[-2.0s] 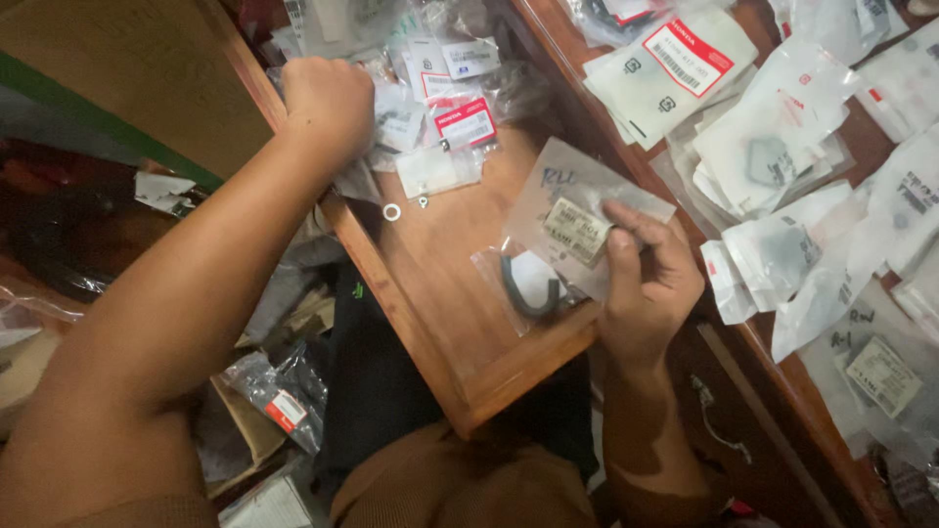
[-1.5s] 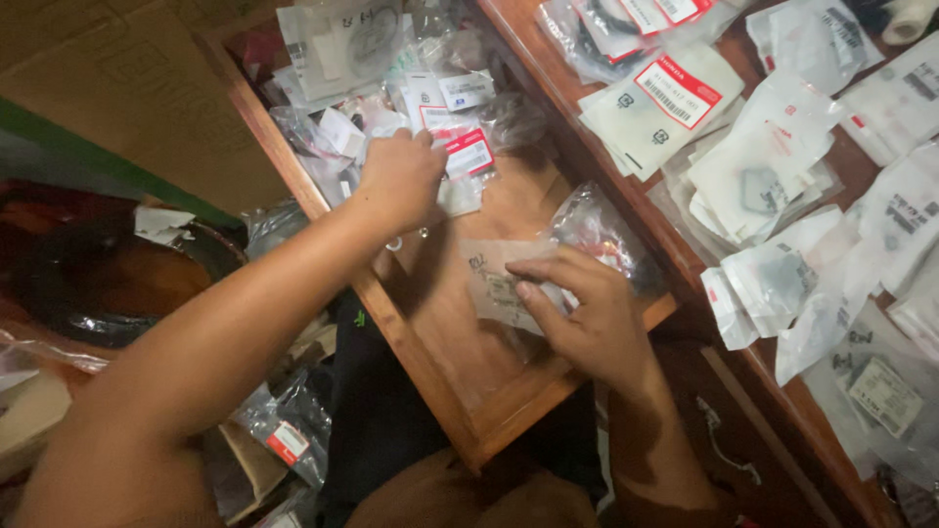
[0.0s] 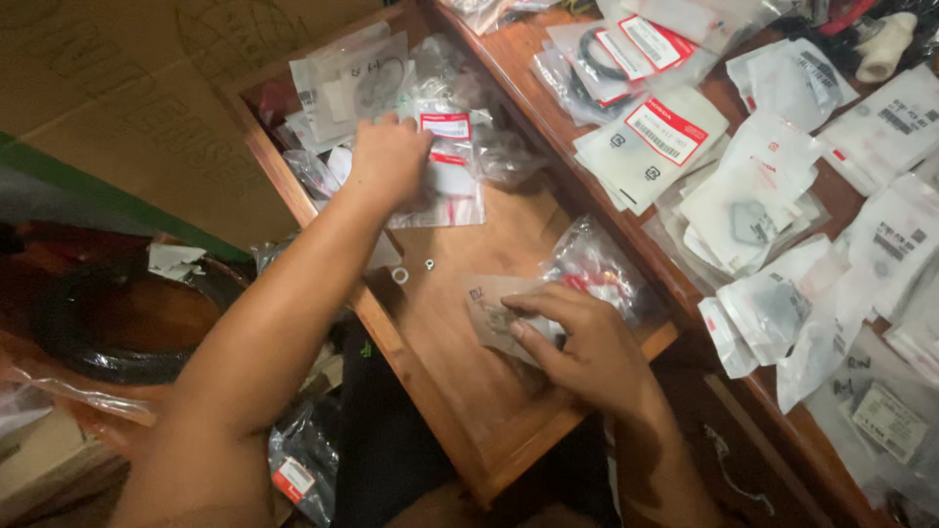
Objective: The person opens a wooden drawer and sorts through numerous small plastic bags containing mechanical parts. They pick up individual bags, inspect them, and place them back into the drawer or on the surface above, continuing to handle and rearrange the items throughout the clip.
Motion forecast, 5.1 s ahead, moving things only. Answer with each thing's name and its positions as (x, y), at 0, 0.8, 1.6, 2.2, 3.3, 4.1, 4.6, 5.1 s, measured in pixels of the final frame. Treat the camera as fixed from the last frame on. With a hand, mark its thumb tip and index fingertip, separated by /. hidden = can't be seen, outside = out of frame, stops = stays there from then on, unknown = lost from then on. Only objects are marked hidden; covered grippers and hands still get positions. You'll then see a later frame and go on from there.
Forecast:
frosted bag marked RW with yellowish label: (508, 314) (503, 315) (512, 313) (526, 309) (524, 308) (526, 302) (530, 309) (540, 299)
zip bag with red-wired part: hidden hidden hidden hidden hidden (342, 124) (406, 139) (477, 146)
frosted bag with small black disc: hidden hidden hidden (442, 210) (384, 141) hidden hidden hidden
left hand: (432, 202)/(420, 146) (415, 179)/(425, 132) (369, 223)/(360, 202) (409, 201)/(429, 195) (365, 144)/(359, 126) (326, 119)/(327, 108) (387, 130)/(395, 120) (421, 215)/(458, 175)
right hand: (518, 328)/(513, 300) (517, 329)/(512, 304) (527, 330)/(519, 304) (535, 324)/(527, 293) (538, 328)/(527, 308) (538, 324)/(525, 301) (538, 330)/(527, 304) (545, 322)/(533, 296)

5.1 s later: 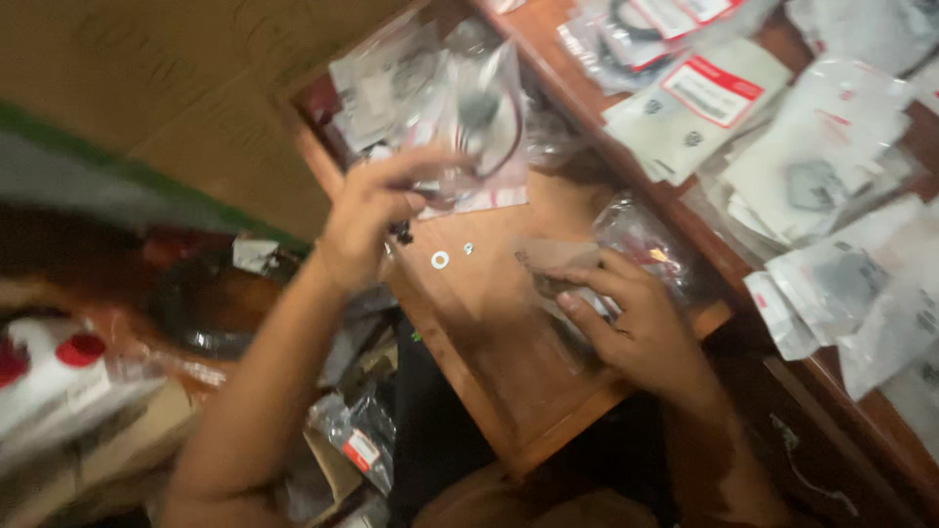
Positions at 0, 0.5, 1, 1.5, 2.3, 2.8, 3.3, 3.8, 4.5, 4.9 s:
zip bag with red-wired part: (481, 125) (588, 250) (558, 282) (541, 285) (534, 292) (485, 329) (477, 335) (489, 334) (484, 334) (483, 342)
frosted bag with white barcode label: (505, 109) (505, 109) (505, 109) (505, 109) (505, 109) (481, 95) (477, 62) (516, 172) (637, 297) (570, 314)
left hand: (431, 197)/(466, 156) (543, 278)/(555, 266) (383, 90)/(367, 57) (412, 144)/(407, 137) (430, 85)/(431, 83) (482, 112)/(460, 76) (446, 45)/(450, 47) (500, 143)/(506, 142) (570, 310)/(572, 309) (515, 334)/(528, 327)
right hand: (562, 299)/(551, 273) (606, 286)/(603, 260) (580, 310)/(595, 302) (568, 306)/(579, 296) (564, 313)/(572, 300) (509, 366)/(517, 353) (498, 371)/(503, 351) (504, 378)/(514, 362) stops

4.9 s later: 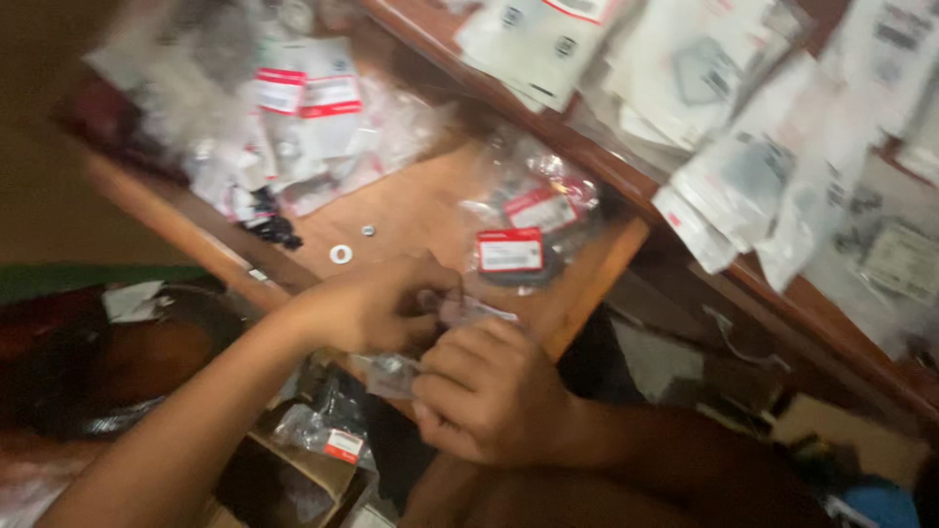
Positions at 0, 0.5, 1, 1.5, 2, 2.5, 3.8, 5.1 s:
zip bag with red-wired part: (390, 374) (397, 368) (402, 380) (399, 380) (405, 378) (402, 382) (404, 390) (555, 231)
frosted bag with white barcode label: (477, 311) (516, 259) hidden hidden hidden hidden hidden hidden
red-labelled bag with curved black rubber part: (511, 255) (511, 255) (555, 286) (522, 239) (563, 252) (510, 251) (578, 235) hidden
crinkled clear bag with red label: (538, 194) (538, 194) (551, 199) (563, 204) (554, 205) (544, 206) hidden hidden
left hand: (433, 334)/(445, 321) (477, 228)/(476, 220) (490, 286)/(491, 281) (521, 182)/(526, 163) (492, 258)/(501, 248) (491, 187)/(492, 174) (534, 215)/(544, 196) (471, 314)/(487, 291)
right hand: (423, 408)/(429, 392) (432, 402)/(437, 391) (442, 418)/(449, 406) (437, 411)/(441, 401) (443, 420)/(448, 402) (442, 412)/(449, 406) (445, 422)/(457, 417) (607, 264)/(582, 247)

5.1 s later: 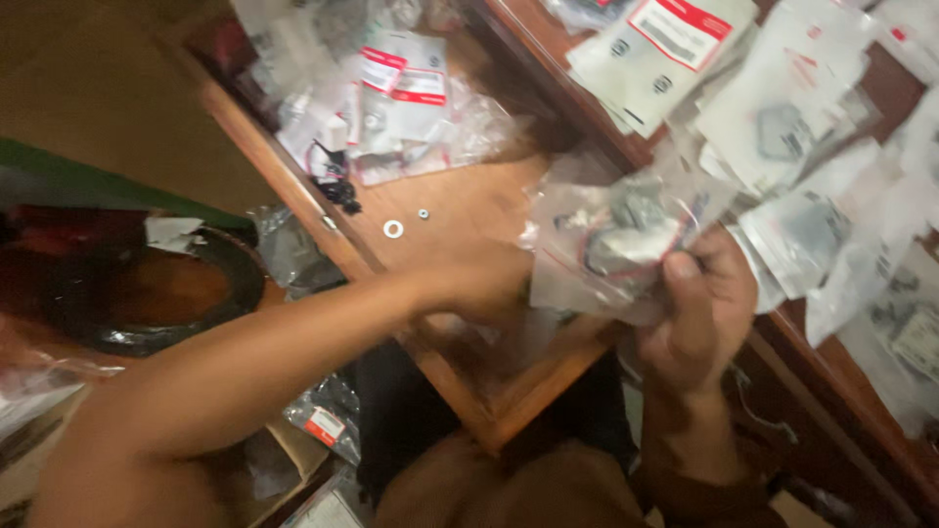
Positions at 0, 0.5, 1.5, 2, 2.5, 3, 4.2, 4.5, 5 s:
zip bag with red-wired part: (631, 235) (633, 254) (481, 304) (416, 255) (423, 191) (427, 177) stops
frosted bag with white barcode label: hidden hidden (248, 126) (241, 173) (247, 213) (487, 316) (498, 319) (496, 317) (508, 297)
white-labelled bag with black ring seal: hidden hidden hidden hidden hidden hidden (416, 59) (412, 65) outside
left hand: (510, 308)/(529, 292) (523, 326)/(539, 307) (216, 127)/(187, 111) (207, 159)/(181, 153) (199, 190)/(179, 188) (361, 190)/(363, 155) outside (419, 76)/(371, 67) outside
right hand: (680, 268)/(657, 250) (673, 275)/(653, 242) (499, 324)/(499, 301) (428, 254)/(431, 243) (408, 227)/(397, 171) (509, 322)/(501, 290) (511, 318)/(521, 289) (519, 328)/(517, 288) (530, 313)/(525, 272)

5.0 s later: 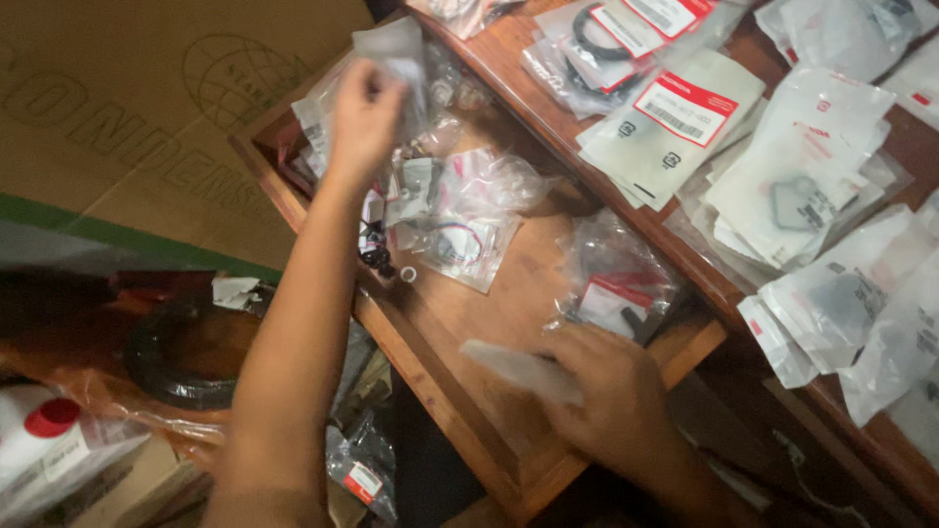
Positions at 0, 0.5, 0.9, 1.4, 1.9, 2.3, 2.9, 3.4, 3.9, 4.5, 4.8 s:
frosted bag with white barcode label: (522, 371) (557, 301) (560, 305) (563, 330) (496, 342) (530, 347) (541, 297) (602, 289) hidden hidden hidden
white-labelled bag with black ring seal: (399, 85) (471, 298) (476, 302) (489, 330) (504, 343) (516, 353) (532, 367) (510, 396) stops
red-labelled bag with curved black rubber part: (615, 307) (615, 307) (615, 307) (615, 307) (615, 307) (615, 307) (615, 307) (596, 317) (620, 310) (609, 308) (566, 270)
crinkled clear bag with red label: (612, 252) (612, 252) (612, 252) (612, 252) (612, 252) (612, 252) (612, 252) (612, 252) (612, 252) (626, 271) (588, 240)
left hand: (403, 82)/(390, 84) (441, 297)/(413, 250) (455, 307)/(452, 262) (465, 302)/(477, 291) (476, 322)/(480, 300) (526, 331)/(534, 304) (540, 303)/(536, 279) (548, 290)/(566, 281) (591, 278)/(580, 264) (595, 270)/(595, 262) (553, 214)/(559, 229)
right hand: (545, 388)/(538, 347) (580, 324)/(574, 299) (588, 327)/(578, 297) (588, 333)/(569, 310) (517, 437)/(528, 382) (511, 463)/(517, 423) (539, 422)/(543, 403) (525, 436)/(532, 417) (528, 440)/(534, 423) stops

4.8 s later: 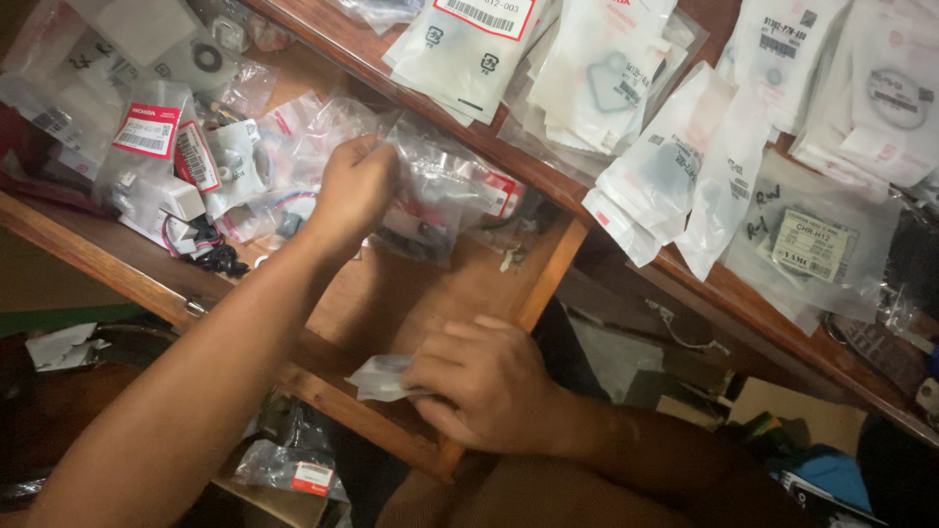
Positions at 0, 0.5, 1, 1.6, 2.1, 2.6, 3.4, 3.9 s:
white-labelled bag with black ring seal: (383, 377) (378, 379) (376, 385) (385, 387) (372, 393) (425, 294) (486, 250) (487, 255)
red-labelled bag with curved black rubber part: (421, 213) (503, 222) (502, 223) (505, 222) (499, 225) (473, 247) hidden hidden
left hand: (390, 154)/(402, 169) (476, 161)/(472, 145) (491, 174)/(472, 159) (469, 248)/(469, 163) (466, 255)/(462, 178) (396, 318)/(395, 259) (465, 295)/(433, 276) (466, 295)/(436, 272)
right hand: (418, 408)/(419, 386) (417, 407)/(413, 385) (413, 412)/(413, 394) (422, 415)/(420, 395) (407, 411)/(405, 397) (434, 313)/(430, 289) (407, 425)/(423, 404) (396, 423)/(409, 404)

